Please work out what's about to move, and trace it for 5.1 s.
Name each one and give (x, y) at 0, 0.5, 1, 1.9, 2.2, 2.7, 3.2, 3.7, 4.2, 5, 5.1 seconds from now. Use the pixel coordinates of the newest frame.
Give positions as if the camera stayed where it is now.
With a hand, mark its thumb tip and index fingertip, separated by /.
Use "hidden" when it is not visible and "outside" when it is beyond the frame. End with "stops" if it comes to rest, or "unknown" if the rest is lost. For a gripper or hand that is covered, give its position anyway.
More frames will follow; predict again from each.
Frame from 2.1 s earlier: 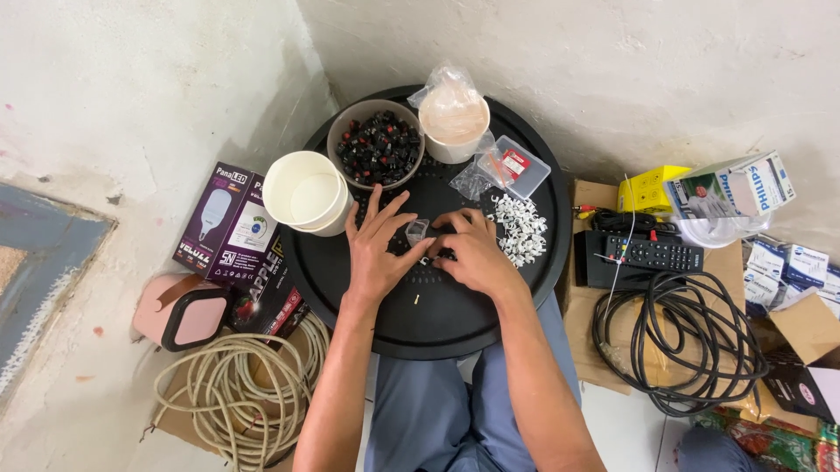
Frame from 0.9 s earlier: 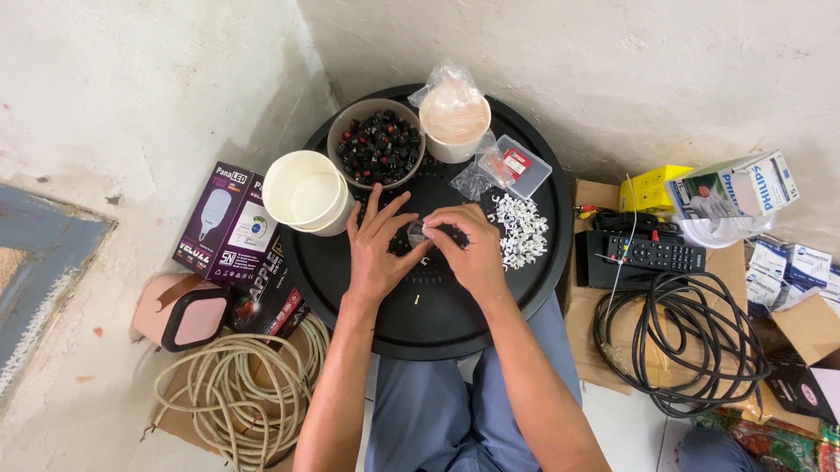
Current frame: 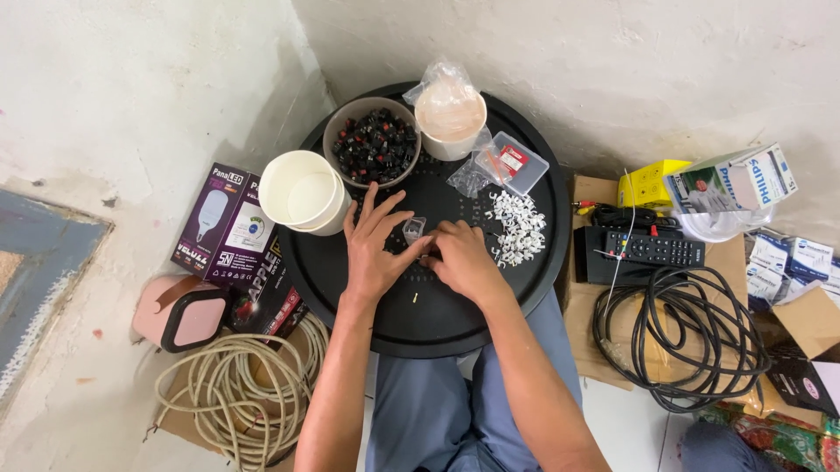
white cable clip: (429, 249) (437, 236) (424, 221) hidden hidden hidden hidden hidden hidden hidden hidden
left hand: (430, 234)/(414, 214) (425, 231)/(410, 215) (431, 240)/(412, 213) (407, 228)/(410, 204) (424, 239)/(405, 198) (416, 233)/(418, 221) (429, 242)/(421, 227) (420, 233)/(418, 227) (421, 237)/(421, 236) stops
right hand: (426, 263)/(430, 255) (437, 244)/(441, 237) (429, 222)/(432, 219) (422, 248)/(419, 204) (431, 237)/(423, 206) (427, 237)/(426, 203) (436, 240)/(430, 233) (437, 234)/(431, 225) (430, 238)/(428, 227) (424, 244)/(423, 228) (422, 243)/(423, 229)

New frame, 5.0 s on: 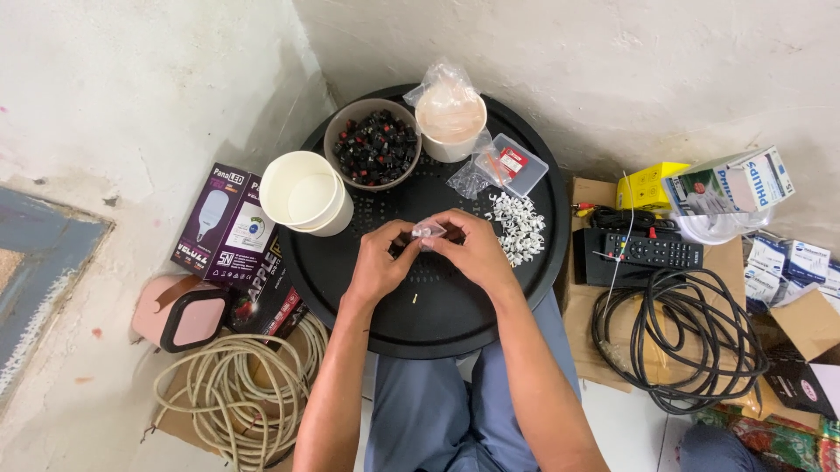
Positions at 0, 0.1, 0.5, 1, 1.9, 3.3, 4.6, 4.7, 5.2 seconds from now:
small clear zip bag: (428, 231) (428, 231) (429, 232) (429, 232) (428, 237) (426, 245) (426, 251) (428, 250) (423, 238)

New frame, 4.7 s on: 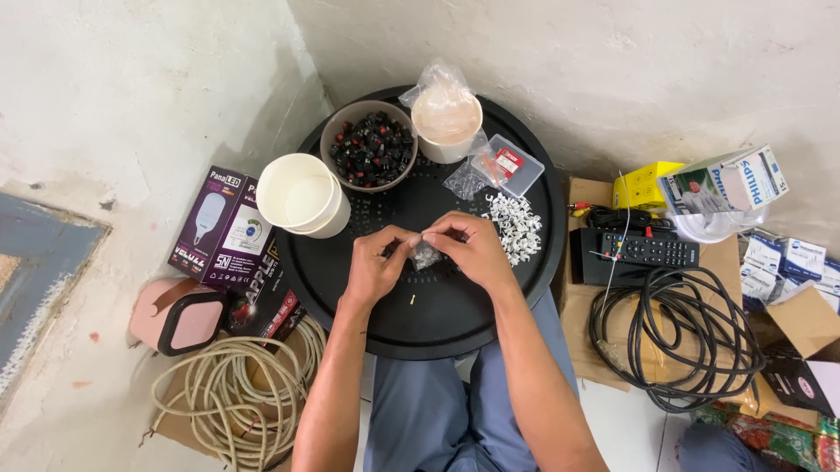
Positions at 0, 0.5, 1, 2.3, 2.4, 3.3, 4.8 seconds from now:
small clear zip bag: (424, 252) (419, 240) (421, 230) (379, 213) (374, 212) (363, 221) (363, 221)
left hand: (414, 238)/(418, 242) (406, 230)/(411, 232) (420, 240)/(414, 227) (404, 227)/(394, 236) (400, 225)/(391, 235) (421, 232)/(413, 237) (448, 252)/(448, 249)
right hand: (428, 240)/(426, 240) (422, 248)/(425, 243) (431, 233)/(427, 230) (439, 223)/(439, 213) (440, 223)/(440, 214) (466, 108)/(464, 89) (508, 233)/(513, 206)

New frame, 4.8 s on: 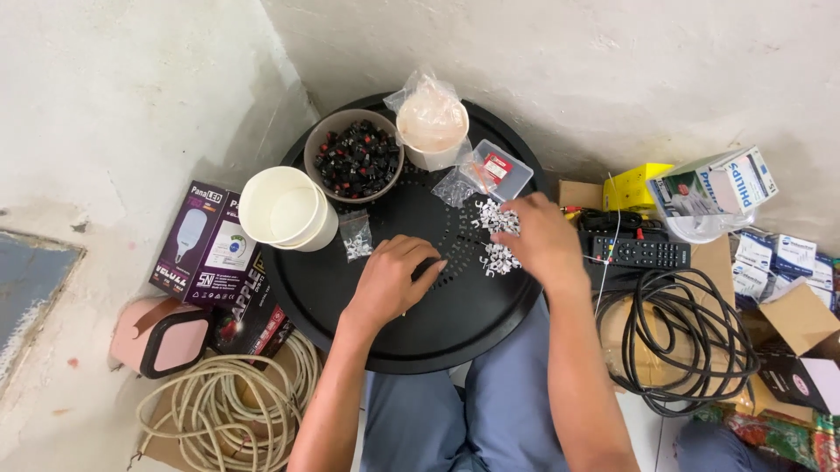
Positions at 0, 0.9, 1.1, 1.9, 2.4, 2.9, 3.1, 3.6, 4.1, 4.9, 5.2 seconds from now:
left hand: (440, 263)/(439, 260) (427, 261)/(425, 266) (417, 254)/(413, 256) (415, 259)/(421, 249) (412, 259)/(417, 254) (414, 265)/(417, 256) (414, 265)/(416, 256) (413, 263)/(416, 258) (414, 264)/(415, 259) (415, 266)/(419, 259) (418, 270)/(420, 264)
right hand: (499, 240)/(503, 214) (517, 224)/(506, 219) (497, 224)/(487, 216) (430, 261)/(425, 252) (434, 254)/(427, 246) (436, 255)/(431, 246) (436, 258)/(427, 254) (432, 259)/(427, 254) (431, 260)/(426, 256) (431, 262)/(427, 259) (430, 266)/(430, 263)

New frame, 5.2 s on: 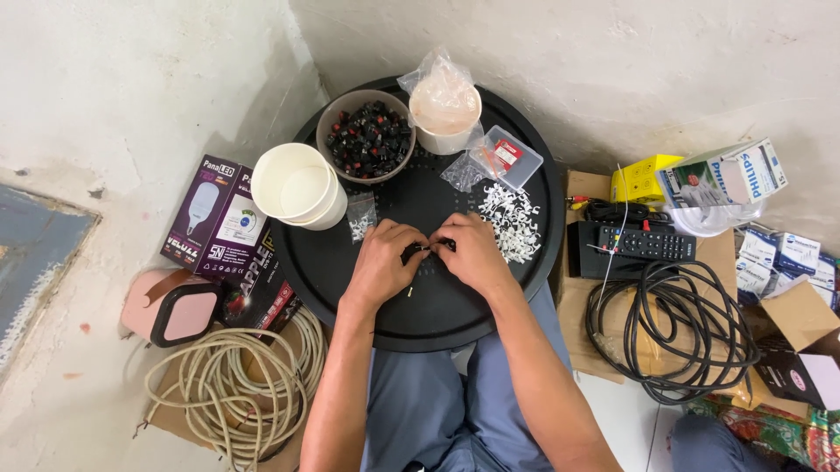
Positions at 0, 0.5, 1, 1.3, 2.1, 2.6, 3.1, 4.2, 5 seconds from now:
left hand: (423, 252)/(426, 246) (430, 248)/(428, 243) (430, 249)/(428, 243) (431, 250)/(428, 244) (421, 244)/(430, 228) (422, 241)/(427, 235) (418, 239)/(422, 232) (425, 243)/(422, 238) (413, 237)/(412, 234)
right hand: (435, 249)/(435, 247) (471, 217)/(467, 211) (484, 220)/(484, 215) (488, 214)/(485, 215) (432, 253)/(432, 240) (437, 242)/(437, 232) (462, 220)/(463, 209) (435, 247)/(432, 241) (439, 238)/(441, 231)

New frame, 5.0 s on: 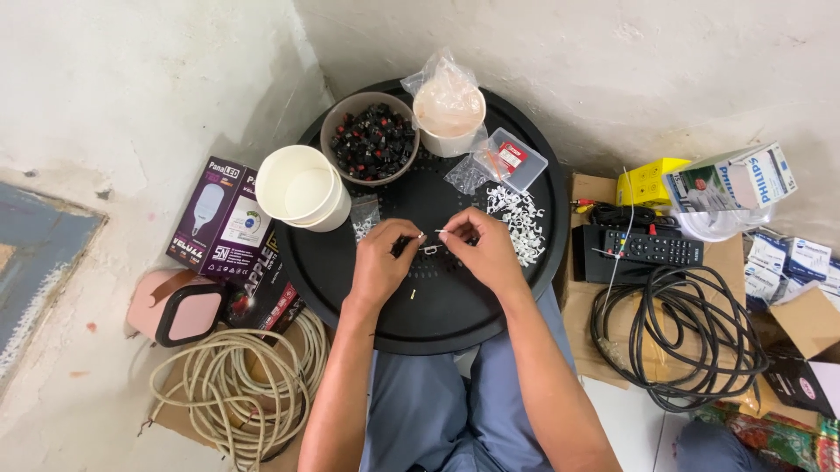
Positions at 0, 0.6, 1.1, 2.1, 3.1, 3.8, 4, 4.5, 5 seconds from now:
right hand: (445, 241)/(446, 234) (438, 238)/(436, 231) (448, 230)/(440, 223) (438, 242)/(434, 239) (438, 243)/(435, 240) (478, 217)/(475, 212) (481, 231)/(486, 218) (484, 223)/(483, 223) (483, 225)/(482, 218)

